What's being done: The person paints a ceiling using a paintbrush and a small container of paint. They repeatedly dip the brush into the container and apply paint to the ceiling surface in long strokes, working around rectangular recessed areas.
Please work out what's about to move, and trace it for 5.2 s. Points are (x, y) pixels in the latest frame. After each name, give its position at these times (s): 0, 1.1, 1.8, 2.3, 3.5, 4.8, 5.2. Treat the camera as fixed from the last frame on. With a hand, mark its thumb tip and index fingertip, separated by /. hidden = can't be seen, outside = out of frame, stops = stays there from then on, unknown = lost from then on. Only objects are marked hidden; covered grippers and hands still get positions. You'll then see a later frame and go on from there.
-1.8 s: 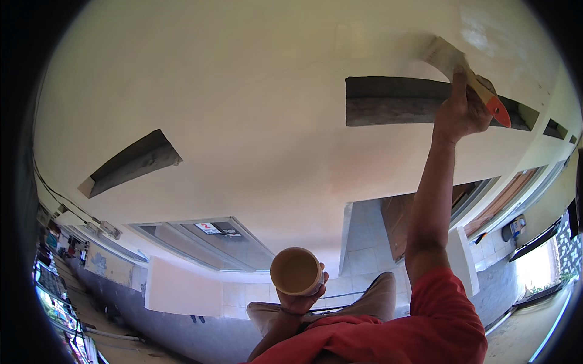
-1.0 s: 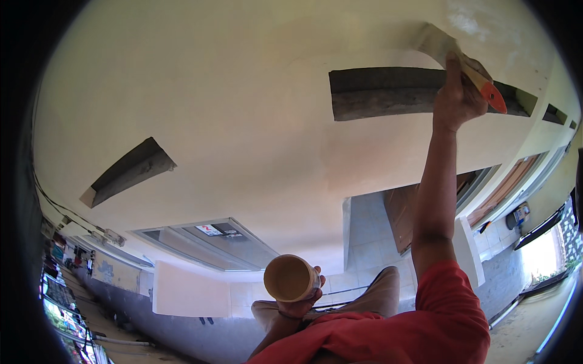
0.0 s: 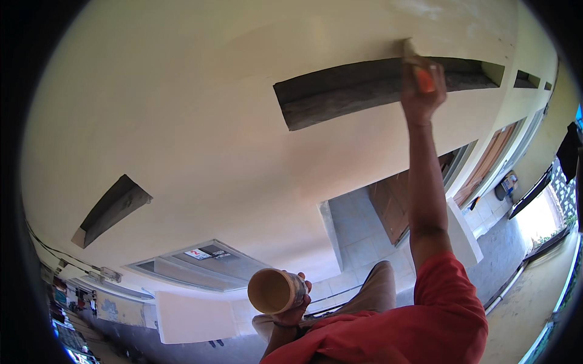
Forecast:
paintbrush with orange-tipped wooden handle: (415, 64) (442, 81) (339, 82) (438, 23) (278, 19) (288, 95) (431, 60)
left hand: (265, 287)/(283, 273) (278, 279)/(293, 264) (277, 279)/(294, 263) (266, 287)/(284, 271) (270, 284)/(284, 271) (268, 286)/(283, 273) (267, 290)/(280, 276)
right hand: (406, 62)/(412, 57) (437, 76)/(442, 72) (341, 79)/(338, 72) (422, 18)/(430, 12) (281, 19)/(273, 13) (277, 97)/(272, 93) (422, 56)/(429, 54)

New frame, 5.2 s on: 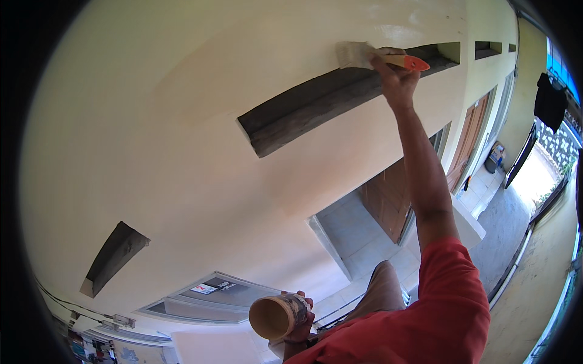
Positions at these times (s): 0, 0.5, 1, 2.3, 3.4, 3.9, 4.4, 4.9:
paintbrush with orange-tipped wooden handle: (381, 58) (424, 42) (449, 37) (374, 36) (379, 37) (334, 36) (304, 48) (364, 38)
left hand: (273, 308)/(282, 293) (276, 300)/(284, 285) (280, 297)/(287, 282) (280, 298)/(288, 282) (277, 307)/(287, 290) stops
right hand: (371, 57)/(377, 53) (416, 40)/(424, 39) (442, 30)/(446, 35) (364, 39)/(367, 35) (366, 39)/(366, 34) (327, 41)/(327, 32) (303, 52)/(294, 47) (352, 40)/(351, 36)

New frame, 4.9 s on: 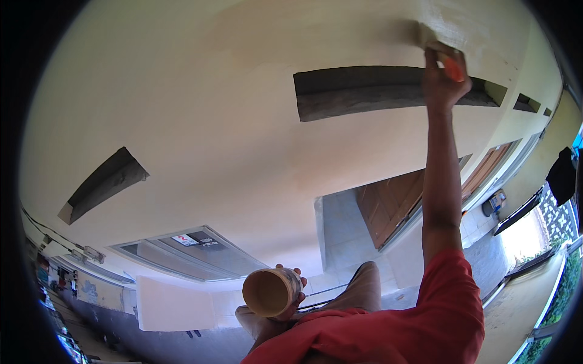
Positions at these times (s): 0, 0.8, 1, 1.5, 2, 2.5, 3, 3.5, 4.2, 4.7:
paintbrush with orange-tipped wooden handle: (438, 51) (325, 226) (306, 247) (288, 259) (288, 262) (301, 255) (300, 257) (298, 260) (303, 257) (306, 257)
small round paint container: (271, 291) (283, 273) (289, 268) stops
left hand: (262, 281)/(278, 266) (258, 273)/(280, 259) (263, 269)/(277, 255) (255, 270)/(271, 257) (257, 270)/(271, 256) (259, 272)/(278, 259) (261, 266)/(281, 255) stops
right hand: (426, 47)/(428, 44) (333, 225)/(338, 207) (304, 252)/(306, 238) (286, 266)/(284, 257) (286, 267)/(284, 260) (299, 264)/(300, 255) (298, 265)/(299, 257) (298, 267)/(300, 259) (299, 265)/(300, 257) (303, 263)/(304, 258)

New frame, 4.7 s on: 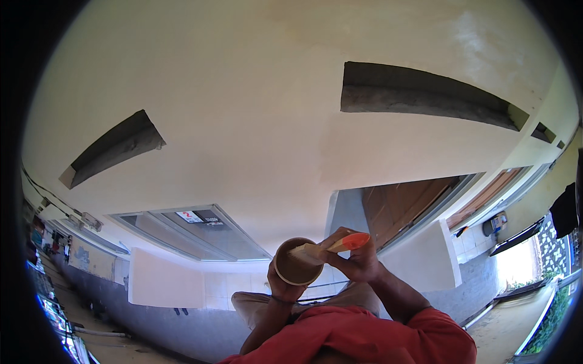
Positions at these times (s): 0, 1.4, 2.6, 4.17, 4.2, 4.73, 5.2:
paintbrush with orange-tipped wooden handle: (326, 249) (331, 237) (322, 125) (348, 157) (349, 163) (351, 122) (327, 207)
small round paint container: (299, 262) (300, 262) (285, 268) (285, 274) stops
left hand: (273, 253)/(297, 243) (274, 254)/(297, 242) (260, 262)/(282, 251) (258, 267)/(279, 255) (259, 266)/(279, 255) (260, 266)/(279, 255) (257, 270)/(275, 259)
right hand: (322, 255)/(325, 250) (352, 226)/(341, 233) (322, 130)/(315, 129) (353, 153)/(342, 152) (351, 165)/(341, 165) (349, 124)/(342, 123) (330, 214)/(325, 211)

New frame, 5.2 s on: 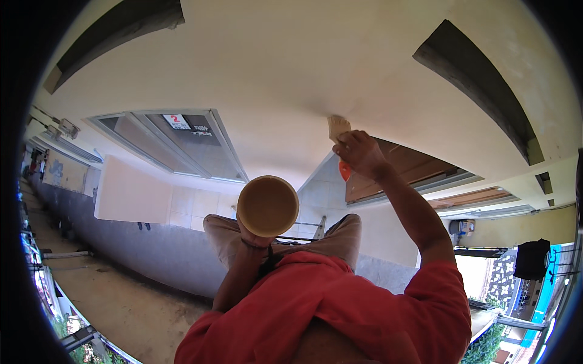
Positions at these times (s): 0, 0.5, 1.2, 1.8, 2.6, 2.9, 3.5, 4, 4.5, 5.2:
paintbrush with orange-tipped wooden handle: (342, 145) (375, 96) (376, 114) (354, 134) (351, 202) (354, 183) (335, 138) (402, 158) (357, 144) (368, 129)
small round paint container: (268, 207) (265, 209) (263, 213) (254, 214) (251, 206) (251, 206) (244, 213) (245, 214) (248, 209) (252, 211)
left hand: (244, 195)/(266, 186) (242, 198)/(267, 188) (237, 200)/(270, 187) (240, 199)/(266, 184) (256, 193)/(273, 178) (256, 193)/(273, 179) (249, 198)/(265, 182) (251, 196)/(267, 182) (254, 193)/(273, 179) (257, 196)/(275, 183)
right hand: (342, 152)/(339, 148) (373, 100)/(370, 99) (374, 114)/(370, 107) (353, 137)/(349, 131) (370, 200)/(362, 199) (362, 205)/(358, 199) (334, 140)/(316, 151) (408, 163)/(400, 165) (354, 156)/(346, 161) (370, 129)/(356, 132)

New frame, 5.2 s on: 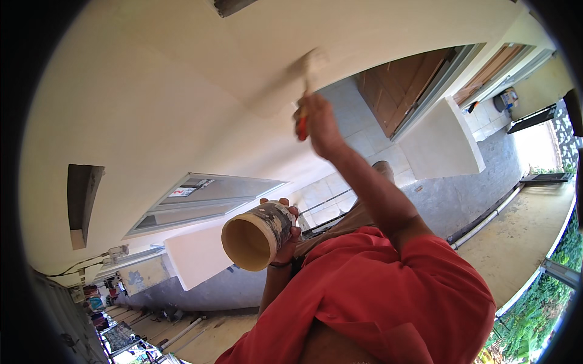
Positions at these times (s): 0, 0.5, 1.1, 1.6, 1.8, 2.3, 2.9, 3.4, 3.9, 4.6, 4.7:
paintbrush with orange-tipped wooden handle: (307, 91) (349, 71) (283, 152) (392, 104) (397, 106) (345, 155) (346, 147) (324, 117) (302, 73) (282, 123) (275, 111)
left hand: (255, 221)/(262, 201) (256, 226)/(263, 205) (251, 219)/(260, 197) (250, 212)/(261, 193) (252, 212)/(264, 192) (255, 224)/(267, 199) (250, 231)/(260, 206) stops
right hand: (308, 90)/(299, 103) (367, 72)/(357, 86) (287, 159)/(289, 170) (386, 115)/(383, 121) (392, 120)/(390, 122) (343, 180)/(338, 161) (342, 136)/(342, 135) (326, 123)/(328, 116) (309, 78)/(298, 78) (291, 132)/(285, 132) (283, 121)/(276, 122)

